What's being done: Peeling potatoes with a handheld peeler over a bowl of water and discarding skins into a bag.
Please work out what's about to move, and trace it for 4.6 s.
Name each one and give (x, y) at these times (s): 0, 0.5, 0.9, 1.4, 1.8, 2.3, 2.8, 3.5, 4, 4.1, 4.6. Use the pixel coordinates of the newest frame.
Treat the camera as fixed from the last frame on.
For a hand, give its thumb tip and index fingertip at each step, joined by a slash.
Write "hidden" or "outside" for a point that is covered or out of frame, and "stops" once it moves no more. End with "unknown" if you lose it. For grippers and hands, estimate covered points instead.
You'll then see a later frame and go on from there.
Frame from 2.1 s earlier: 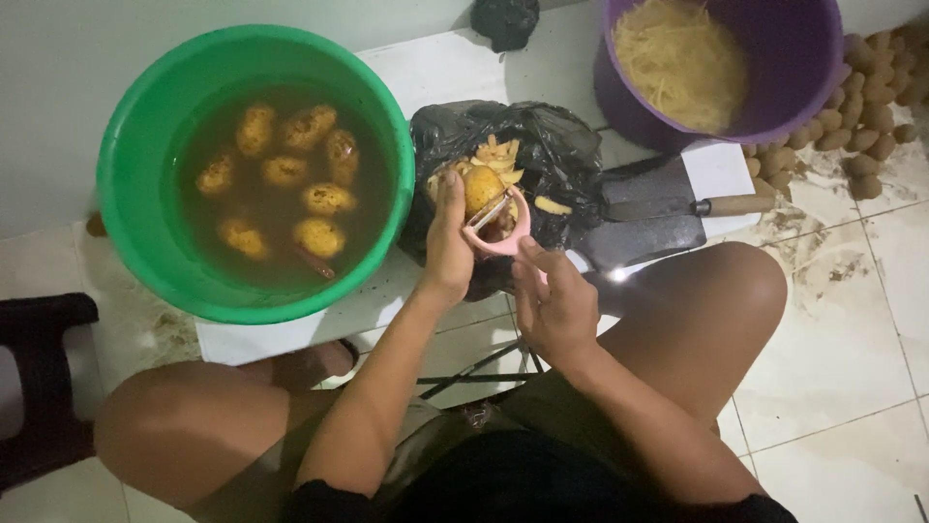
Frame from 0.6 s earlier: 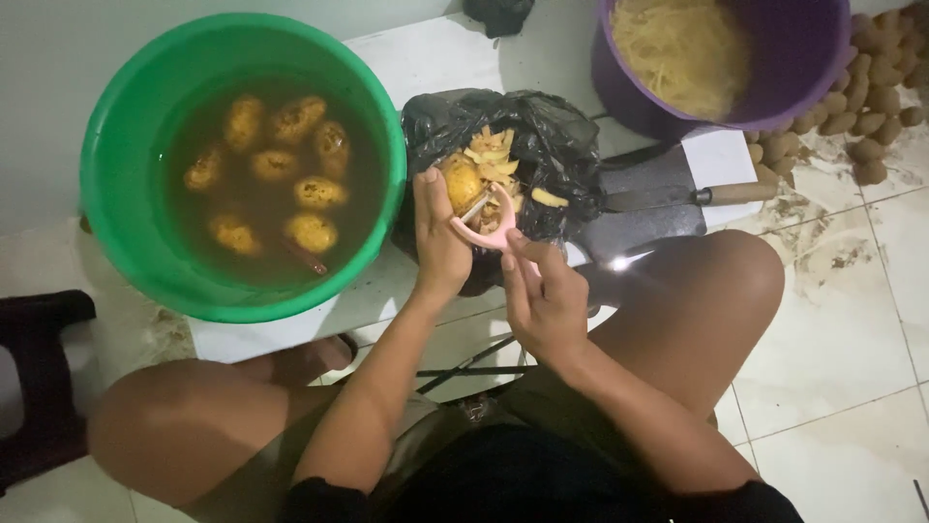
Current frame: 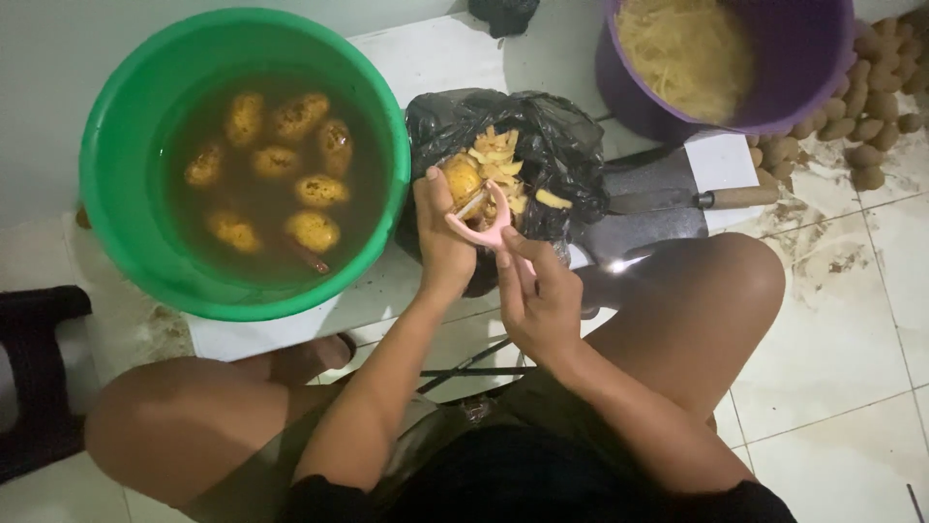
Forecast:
yellow potato: (462, 182) (466, 184) (465, 189) (461, 178) (461, 177) (474, 189) (462, 187) (456, 187) (460, 190) (461, 192) (474, 201)
pink Y-shaped peeler: (492, 234) (502, 235) (512, 222) (497, 224) (503, 214) (507, 200) (512, 200) (492, 233) (495, 218) (496, 218) (517, 190)
left hand: (434, 177)/(460, 186) (443, 172)/(462, 188) (445, 179)/(458, 179) (426, 168)/(453, 183) (434, 171)/(453, 179) (452, 178)/(461, 192) (440, 162)/(468, 175) (414, 176)/(435, 178) (432, 173)/(450, 193) (431, 174)/(449, 191) (448, 176)/(470, 191)
right hand: (503, 252)/(504, 243) (518, 261)/(518, 253) (526, 242)/(525, 231) (510, 242)/(507, 230) (519, 235)/(512, 226) (528, 223)/(518, 221) (530, 215)/(520, 215) (507, 254)/(506, 248) (514, 243)/(506, 237) (515, 239)/(505, 234) (535, 208)/(521, 211)

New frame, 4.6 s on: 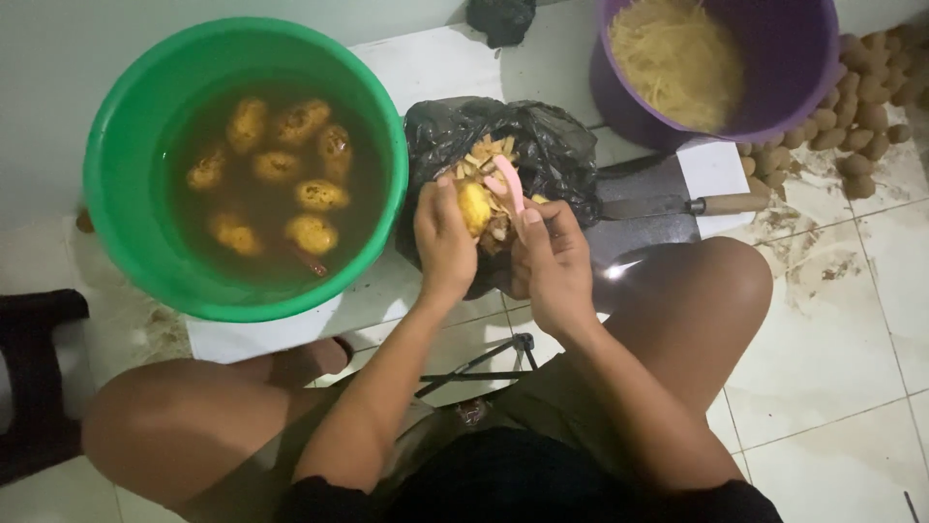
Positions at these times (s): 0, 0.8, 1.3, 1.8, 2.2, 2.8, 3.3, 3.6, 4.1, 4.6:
yellow potato: (472, 206) (458, 203) (458, 196) (462, 200) (470, 212) (464, 202) (484, 213) (456, 196) (460, 195) (493, 217)
pink Y-shaped peeler: (514, 196) (556, 194) (493, 245) (489, 229) (508, 191) (499, 225) (522, 188) (505, 225) (486, 237) (509, 183)
left hand: (446, 181)/(468, 197) (435, 166)/(461, 189) (430, 176)/(452, 170) (432, 191)/(459, 187) (454, 190)/(483, 195) (443, 179)/(465, 189) (469, 181)/(487, 204) (438, 165)/(453, 191) (427, 182)/(454, 184) (468, 194)/(486, 203)
right hand: (532, 214)/(517, 216) (571, 209)/(559, 209) (508, 268)/(507, 257) (507, 250)/(502, 248) (528, 219)/(521, 217) (515, 244)/(507, 239) (535, 213)/(521, 217) (522, 241)/(518, 245) (498, 258)/(498, 248) (529, 208)/(520, 204)

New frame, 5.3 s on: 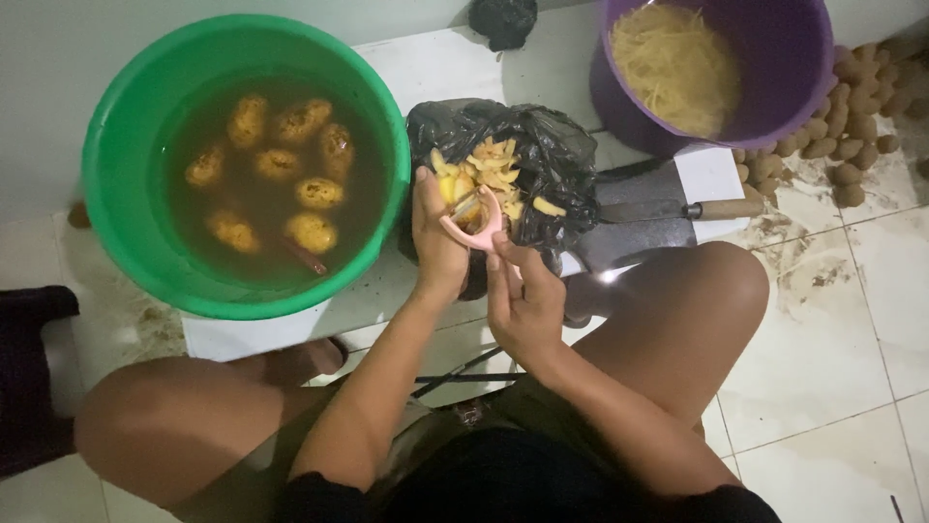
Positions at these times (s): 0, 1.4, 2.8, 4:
yellow potato: (457, 193) (482, 203) (454, 195) (458, 199)
pink Y-shaped peeler: (483, 237) (496, 210) (497, 237) (507, 215)
left hand: (410, 184)/(437, 177) (460, 192)/(468, 195) (415, 182)/(445, 195) (432, 174)/(458, 194)
right hand: (496, 257)/(494, 252) (506, 229)/(506, 223) (515, 252)/(506, 250) (526, 233)/(516, 241)

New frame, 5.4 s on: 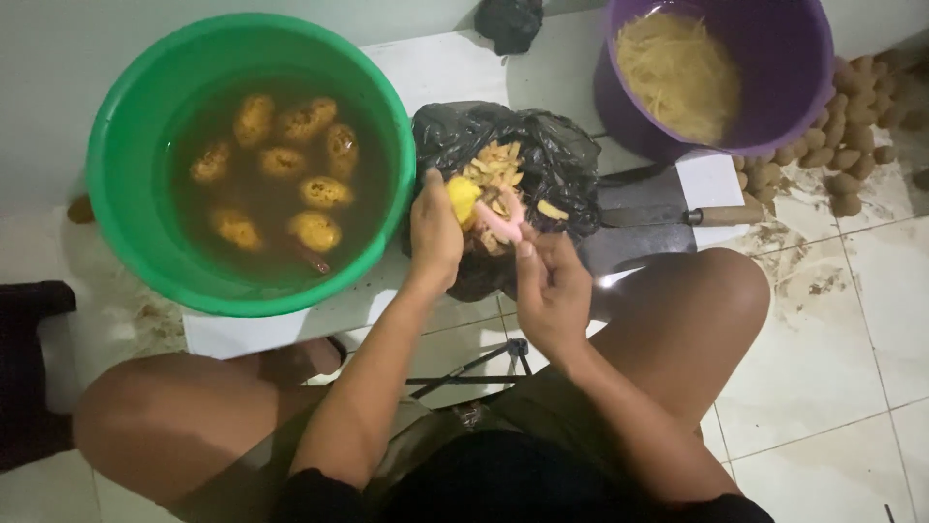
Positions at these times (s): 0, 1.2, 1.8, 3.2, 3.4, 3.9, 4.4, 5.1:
yellow potato: (462, 199) (461, 185) (466, 190) (458, 188) (459, 188) (458, 191) (490, 215) (469, 195)
pink Y-shaped peeler: (508, 231) (500, 232) (509, 231) (497, 231) (493, 240) (490, 238) (506, 205) (495, 237)
left hand: (430, 171)/(459, 185) (437, 170)/(464, 175) (448, 177)/(464, 192) (434, 172)/(464, 177) (426, 164)/(463, 165) (417, 178)/(455, 182) (466, 192)/(475, 193) (444, 178)/(464, 196)
right hand: (527, 246)/(519, 251) (517, 254)/(510, 246) (527, 249)/(518, 248) (510, 245)/(509, 243) (507, 265)/(508, 262) (502, 259)/(500, 256) (519, 227)/(517, 221) (506, 258)/(502, 251)

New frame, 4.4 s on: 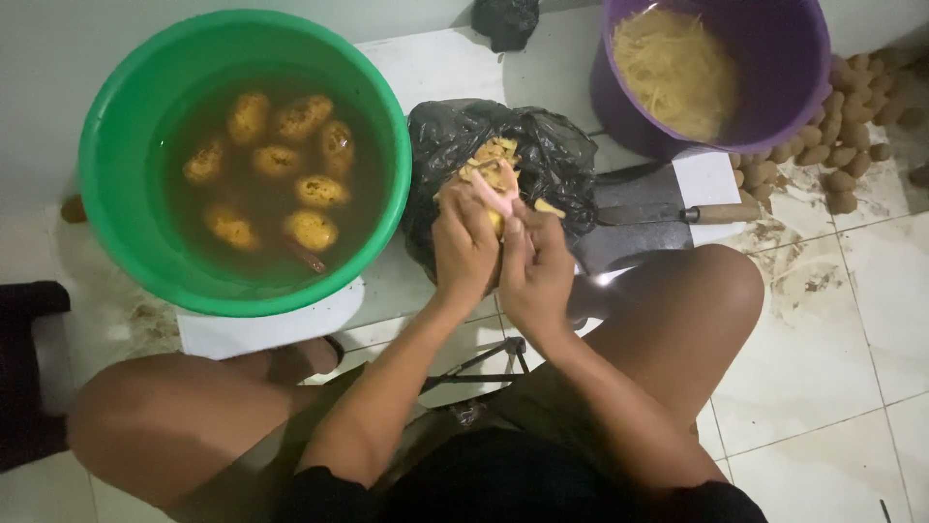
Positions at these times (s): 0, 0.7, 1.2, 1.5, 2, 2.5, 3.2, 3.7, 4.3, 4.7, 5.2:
yellow potato: (486, 214) (466, 193) (469, 189) (459, 182) (457, 189) (452, 190) (473, 204) (492, 211) (460, 189) (482, 202) (459, 190)
pink Y-shaped peeler: (502, 203) (492, 236) (520, 207) (497, 237) (486, 241) (491, 239) (495, 218) (521, 189) (492, 239) (497, 222) (506, 230)
left hand: (462, 190)/(472, 192) (440, 176)/(460, 194) (435, 172)/(466, 170) (433, 157)/(457, 160) (416, 168)/(463, 183) (416, 180)/(445, 185) (449, 185)/(467, 192) (480, 180)/(468, 177) (426, 169)/(455, 184) (458, 183)/(474, 193) (439, 154)/(467, 177)
right hand: (516, 225)/(513, 219) (503, 256)/(499, 249) (537, 231)/(528, 225) (513, 256)/(510, 254) (497, 262)/(496, 258) (508, 261)/(502, 261) (515, 233)/(504, 233) (532, 207)/(520, 212) (503, 260)/(500, 251) (510, 242)/(506, 232) (520, 249)/(514, 247)

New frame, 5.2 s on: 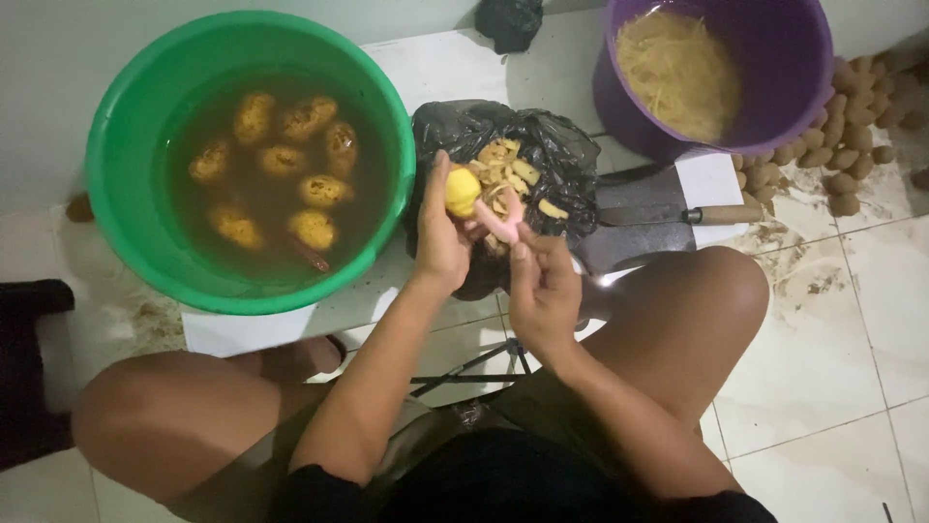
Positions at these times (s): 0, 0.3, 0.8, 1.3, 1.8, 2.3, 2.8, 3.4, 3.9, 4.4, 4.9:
yellow potato: (462, 190) (462, 187) (461, 190) (468, 199) (465, 194) (460, 193) (496, 215) (463, 188) (466, 190) (464, 199) (479, 207)
pink Y-shaped peeler: (508, 231) (491, 241) (492, 236) (489, 227) (505, 201) (491, 232) (507, 189) (504, 223) (501, 225) (505, 226) (523, 214)
left hand: (442, 155)/(469, 178) (429, 161)/(467, 172) (425, 175)/(453, 175) (432, 182)/(458, 196) (432, 173)/(456, 169) (427, 188)/(470, 184) (490, 201)/(490, 192) (426, 168)/(486, 163) (438, 173)/(458, 190) (446, 175)/(463, 193) (462, 167)/(482, 209)
right hand: (522, 249)/(516, 248) (502, 259)/(502, 253) (503, 252)/(500, 249) (500, 249)/(498, 244) (527, 217)/(516, 216) (502, 256)/(501, 249) (524, 214)/(518, 218) (519, 238)/(515, 237) (512, 238)/(508, 239) (520, 236)/(511, 239) (537, 234)/(530, 236)

